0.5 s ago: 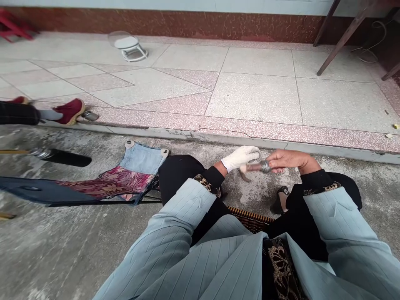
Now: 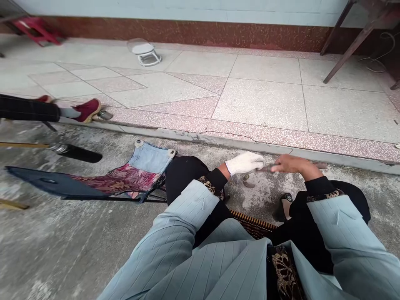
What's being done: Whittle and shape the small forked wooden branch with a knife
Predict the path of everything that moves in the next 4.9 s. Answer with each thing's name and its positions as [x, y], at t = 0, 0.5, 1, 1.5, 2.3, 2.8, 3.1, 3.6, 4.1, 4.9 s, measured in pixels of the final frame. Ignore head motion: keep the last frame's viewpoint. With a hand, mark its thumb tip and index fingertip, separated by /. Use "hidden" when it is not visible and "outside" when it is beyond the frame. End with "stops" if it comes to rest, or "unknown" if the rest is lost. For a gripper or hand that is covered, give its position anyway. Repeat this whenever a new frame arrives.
wooden stick wrapped with metal wire: [273, 167] [280, 143] [274, 145] [270, 175] [275, 179] [279, 142] [274, 180] [281, 138] [276, 174] [276, 160]
curled brown sandpaper strip: [247, 181] [247, 182] [243, 185] [246, 180] [255, 177] [260, 180] [255, 175] [249, 182] stops
left hand: [263, 166]/[263, 169] [268, 172]/[266, 177] [267, 167]/[265, 172] [263, 163]/[263, 167] [268, 168]/[265, 171] [271, 169]/[267, 175] [267, 164]/[264, 168] [270, 171]/[266, 176] [264, 165]/[262, 167] [266, 171]/[263, 174]
right hand: [269, 168]/[278, 171] [277, 146]/[284, 152] [275, 148]/[277, 157] [275, 177]/[283, 181] [277, 177]/[287, 179] [277, 144]/[284, 152] [278, 177]/[283, 179] [279, 141]/[284, 148] [275, 173]/[285, 174] [273, 164]/[283, 166]

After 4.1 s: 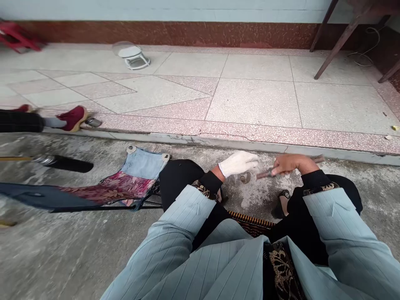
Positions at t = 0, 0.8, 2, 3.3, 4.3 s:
wooden stick wrapped with metal wire: [270, 172] [270, 159] [262, 171] [270, 162] [260, 177]
curled brown sandpaper strip: [246, 178] [244, 180] [261, 181] [248, 184] [243, 175]
left hand: [258, 164]/[256, 167] [260, 170]/[258, 173] [261, 162]/[260, 166] [263, 175]/[260, 178] [256, 157]/[255, 160]
right hand: [269, 172]/[279, 173] [267, 163]/[278, 164] [270, 176]/[269, 174] [267, 166]/[276, 167] [264, 176]/[270, 181]

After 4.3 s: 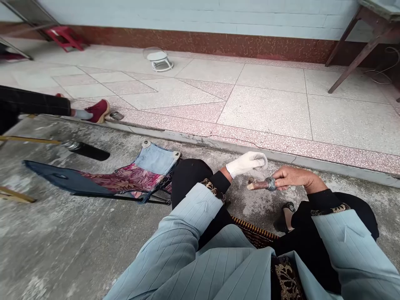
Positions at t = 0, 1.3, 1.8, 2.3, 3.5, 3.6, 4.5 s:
wooden stick wrapped with metal wire: [269, 184] [277, 185] [280, 152] [281, 166] [285, 154] [281, 162] [279, 189]
curled brown sandpaper strip: [252, 180] [247, 188] [250, 186] [249, 195] hidden hidden [252, 186]
left hand: [267, 163]/[266, 166] [270, 176]/[268, 178] [273, 176]/[270, 179] [272, 184]/[268, 184] unknown
right hand: [274, 184]/[279, 189] [279, 184]/[284, 186] [280, 156]/[284, 163] [277, 169]/[286, 170] [282, 156]/[286, 163] [279, 163]/[286, 168] [286, 188]/[290, 192]

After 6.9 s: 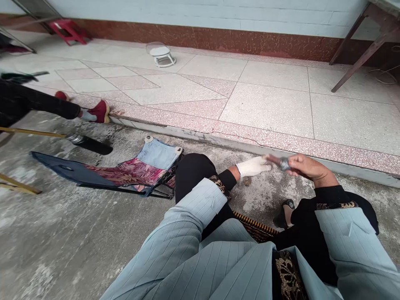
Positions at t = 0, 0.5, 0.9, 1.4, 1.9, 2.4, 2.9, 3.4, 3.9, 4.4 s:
wooden stick wrapped with metal wire: [284, 163] [281, 188] [288, 154] [284, 190] [290, 155] [285, 171] [286, 159] [277, 177] [281, 155] [275, 183]
curled brown sandpaper strip: [256, 182] [257, 181] [259, 191] [256, 186] [263, 189] [252, 185] [250, 191] [250, 193] [252, 188] [251, 189]
left hand: [273, 168]/[273, 172] [274, 174]/[272, 176] [277, 179]/[274, 180] [279, 177]/[278, 178] [280, 180]/[278, 184] [273, 164]/[275, 166] [276, 178]/[273, 179] [275, 174]/[277, 175] [275, 175]/[272, 178] [274, 172]/[273, 172]
right hand: [286, 163]/[287, 172] [285, 186]/[295, 190] [289, 153]/[292, 163] [290, 190]/[299, 193] [287, 157]/[294, 162] [290, 173]/[292, 180] [283, 162]/[290, 167] [282, 177]/[286, 184] [281, 155]/[287, 165] [278, 187]/[286, 190]

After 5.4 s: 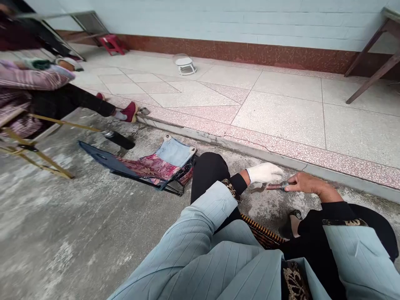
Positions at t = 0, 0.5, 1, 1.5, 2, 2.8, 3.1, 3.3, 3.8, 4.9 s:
wooden stick wrapped with metal wire: [283, 186] [298, 156] [294, 170] [292, 190] [291, 176] [289, 189] [292, 175] [295, 161] [289, 197] [309, 152]
curled brown sandpaper strip: [257, 189] [265, 191] [258, 196] [261, 195] [261, 190] [264, 195] [266, 192] [268, 190] [271, 195] [284, 198]
left hand: [282, 181]/[281, 182] [285, 181]/[282, 184] [286, 191]/[283, 193] [282, 170]/[281, 173] [284, 173]/[281, 178] [283, 173]/[281, 175] [288, 175]/[285, 177] [287, 176]/[284, 182] [287, 186]/[286, 189] [296, 183]/[293, 187]
right hand: [285, 191]/[294, 194] [298, 160]/[299, 166] [292, 169]/[300, 175] [297, 190]/[302, 198] [294, 178]/[294, 184] [293, 187]/[301, 196] [293, 178]/[295, 184] [292, 165]/[299, 170] [297, 202]/[305, 204] [306, 153]/[307, 162]

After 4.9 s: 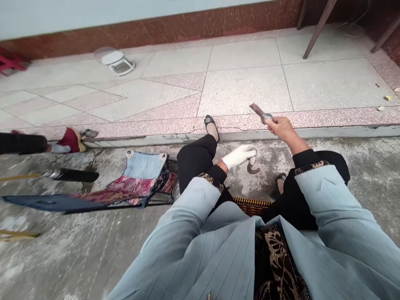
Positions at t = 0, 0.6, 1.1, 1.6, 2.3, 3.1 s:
wooden stick wrapped with metal wire: [266, 118] [253, 151] [256, 125] [250, 146] [261, 125] [246, 135]
curled brown sandpaper strip: [252, 169] [241, 173] [250, 160] [243, 159] stops
left hand: [259, 152]/[259, 156] [245, 150]/[246, 151] [251, 155]/[251, 159] [246, 161]/[248, 159] [248, 154]/[248, 156] [244, 154]/[248, 153]
right hand: [262, 120]/[267, 128] [255, 151]/[263, 158] [252, 128]/[259, 131] [254, 146]/[258, 153] [256, 127]/[262, 133] [248, 133]/[252, 143]

